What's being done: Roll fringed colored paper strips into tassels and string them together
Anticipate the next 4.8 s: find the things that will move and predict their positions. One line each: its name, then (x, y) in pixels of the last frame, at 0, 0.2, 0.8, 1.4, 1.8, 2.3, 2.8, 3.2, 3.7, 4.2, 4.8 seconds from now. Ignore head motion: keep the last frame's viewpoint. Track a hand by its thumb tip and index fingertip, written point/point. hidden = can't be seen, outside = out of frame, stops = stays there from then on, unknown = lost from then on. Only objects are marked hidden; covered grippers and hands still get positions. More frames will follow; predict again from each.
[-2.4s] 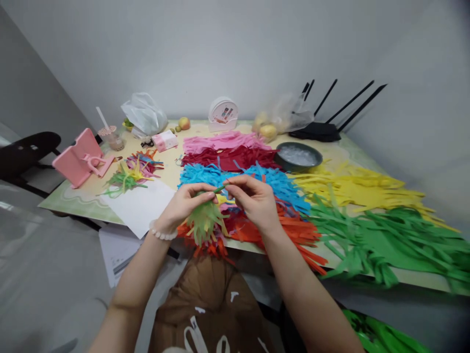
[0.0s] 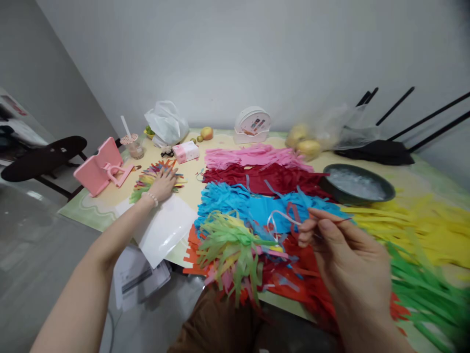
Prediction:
bunch of multicolored rolled paper tassels: (156, 180) (158, 179) (171, 193) outside outside (309, 348) (313, 348) (285, 340) (287, 333) (294, 336) (303, 344)
needle with white string: (323, 223) (323, 223) (284, 216) (296, 245) (316, 267) (319, 269) (300, 239) (302, 237) (285, 251) (284, 255) (286, 257)
left hand: (172, 187)/(177, 181) (173, 186)/(176, 179) (179, 169)/(174, 172) (286, 262)/(271, 244) (300, 267)/(271, 245) (280, 262)/(283, 272) (300, 255)/(273, 248) (280, 241)/(271, 228) (264, 239)/(273, 229) (262, 241)/(274, 232) (264, 244)/(275, 234)
right hand: (314, 220)/(310, 213) (312, 220)/(309, 213) (281, 219)/(269, 209) (306, 243)/(297, 238) (312, 281)/(293, 253) (328, 277)/(313, 261) (300, 243)/(290, 236) (307, 251)/(295, 238) (285, 257)/(276, 256) stops

